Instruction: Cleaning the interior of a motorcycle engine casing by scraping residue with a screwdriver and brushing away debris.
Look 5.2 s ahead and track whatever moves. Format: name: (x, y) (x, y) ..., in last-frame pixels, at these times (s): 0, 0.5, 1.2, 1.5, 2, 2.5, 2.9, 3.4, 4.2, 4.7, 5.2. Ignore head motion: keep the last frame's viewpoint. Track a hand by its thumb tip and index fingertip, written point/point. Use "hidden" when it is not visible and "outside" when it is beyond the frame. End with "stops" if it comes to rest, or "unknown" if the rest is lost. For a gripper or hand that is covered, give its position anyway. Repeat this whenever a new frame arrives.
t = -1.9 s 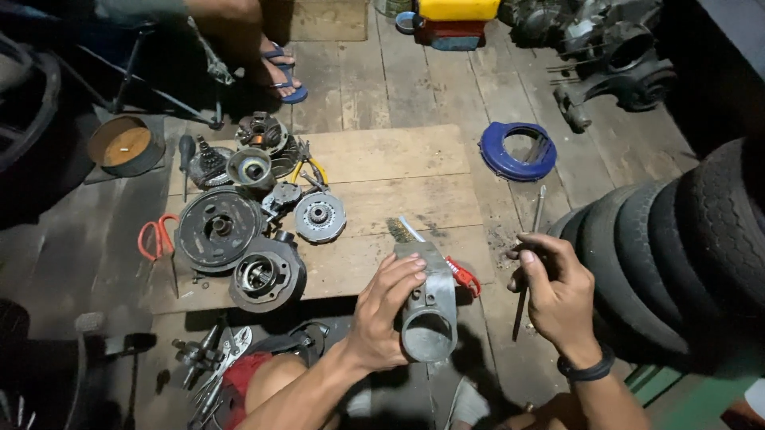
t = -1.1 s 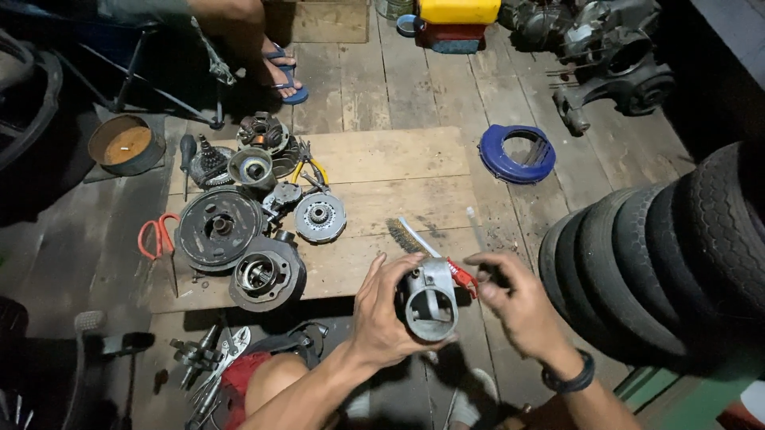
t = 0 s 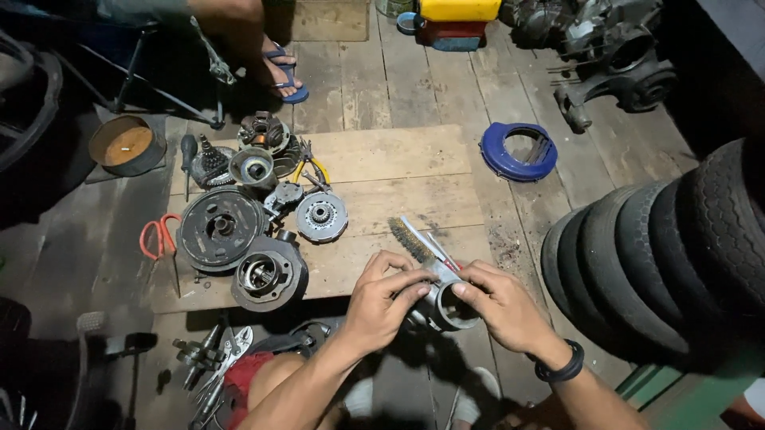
gray metal engine casing: (442, 296) (439, 298) (459, 281) (465, 286) (458, 307) (424, 269) (407, 248) (366, 224) (361, 217) (370, 216) (366, 212)
long thin metal screwdriver: (473, 290) (475, 295) (514, 273) (515, 275) (501, 292) (547, 253) (489, 274) (454, 298) (498, 246) (512, 278) (473, 302)
left hand: (427, 287)/(434, 274) (427, 289)/(428, 273) (379, 253)/(381, 261) (392, 257)/(395, 244) (449, 346)/(444, 278) (417, 273)/(408, 261) (406, 253)/(392, 242) (378, 246)/(353, 232) (357, 229)/(348, 222) (374, 228)/(353, 227) (363, 230)/(351, 228)
right hand: (456, 284)/(447, 287) (455, 288)/(450, 291) (518, 255)/(499, 258) (522, 247)/(512, 261) (498, 260)/(481, 254) (540, 241)/(542, 212) (480, 269)/(470, 261) (450, 308)/(437, 276) (515, 284)/(522, 282) (548, 271)/(506, 260) (433, 293)/(420, 279)

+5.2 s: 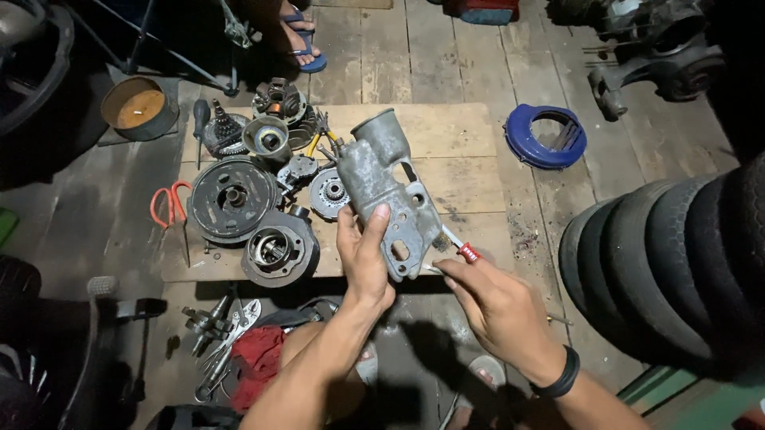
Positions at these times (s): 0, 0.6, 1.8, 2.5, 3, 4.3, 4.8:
gray metal engine casing: (386, 191) (387, 195) (409, 206) (428, 198) (434, 202) (406, 196) (403, 195)
long thin metal screwdriver: (496, 294) (507, 296) (495, 273) (496, 268) (499, 263) (499, 278) (496, 272)
left hand: (382, 210)/(369, 207) (387, 211)/(369, 207) (380, 192)/(410, 196) (418, 202)/(421, 196) (452, 243)/(413, 200) (425, 225)/(382, 199) (422, 223)/(380, 195)
right hand: (453, 281)/(440, 266) (459, 284)/(436, 267) (456, 266)/(468, 240) (472, 240)/(478, 204) (474, 238)/(484, 222) (469, 258)/(467, 250) (468, 252)/(463, 247)

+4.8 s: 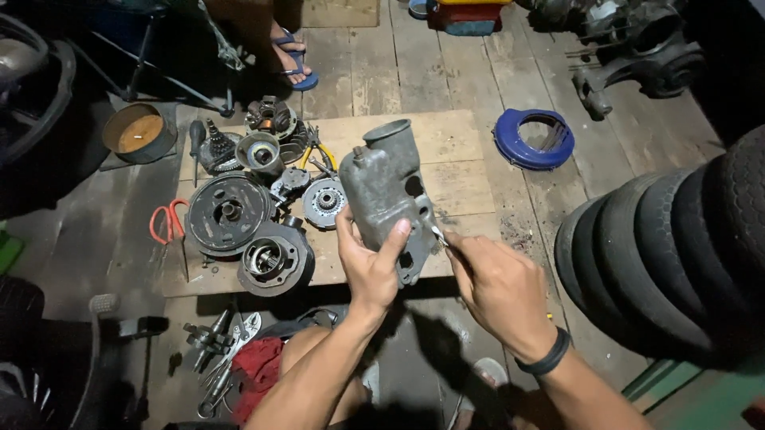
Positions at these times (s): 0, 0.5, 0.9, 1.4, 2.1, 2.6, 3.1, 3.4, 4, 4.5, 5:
gray metal engine casing: (387, 198) (397, 205) (394, 206) (395, 208) (388, 205) (391, 204) (398, 209) (389, 207) (391, 204) (398, 205) (399, 207)
left hand: (407, 224)/(366, 200) (412, 230)/(378, 208) (410, 231)/(374, 207) (410, 232)/(376, 210) (405, 231)/(367, 207) (408, 231)/(371, 209) (417, 235)/(377, 211) (409, 235)/(370, 212) (409, 231)/(374, 207) (415, 232)/(381, 208) (416, 231)/(380, 205)

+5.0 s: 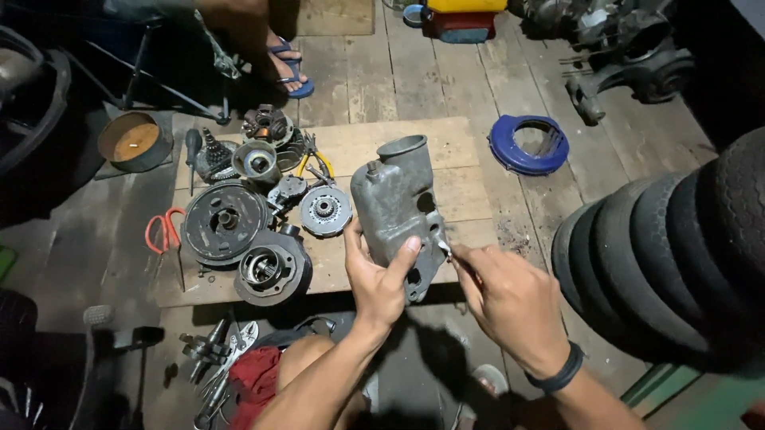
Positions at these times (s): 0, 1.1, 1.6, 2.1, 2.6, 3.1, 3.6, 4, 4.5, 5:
gray metal engine casing: (397, 215) (407, 217) (409, 219) (398, 223) (391, 214) (387, 203) (396, 229) (397, 238) stops
long thin metal screwdriver: (488, 279) (535, 279) (520, 264) (502, 217) (471, 215) (487, 196) (458, 228) (481, 230) (521, 227) (519, 239)
left hand: (414, 240)/(378, 213) (426, 242)/(389, 212) (393, 235)/(393, 220) (390, 228)/(389, 227) (386, 215)/(379, 220) (379, 200)/(377, 209) (392, 215)/(384, 215) (396, 214)/(380, 214) (403, 223)/(388, 217) (402, 222)/(387, 217)
right hand: (455, 263)/(458, 254) (532, 219)/(525, 213) (509, 214)/(505, 239) (508, 202)/(495, 194) (484, 192)/(478, 189) (484, 185)/(481, 191) (435, 232)/(452, 245) (469, 230)/(458, 219) (468, 243)/(452, 235) (452, 243)/(451, 249)

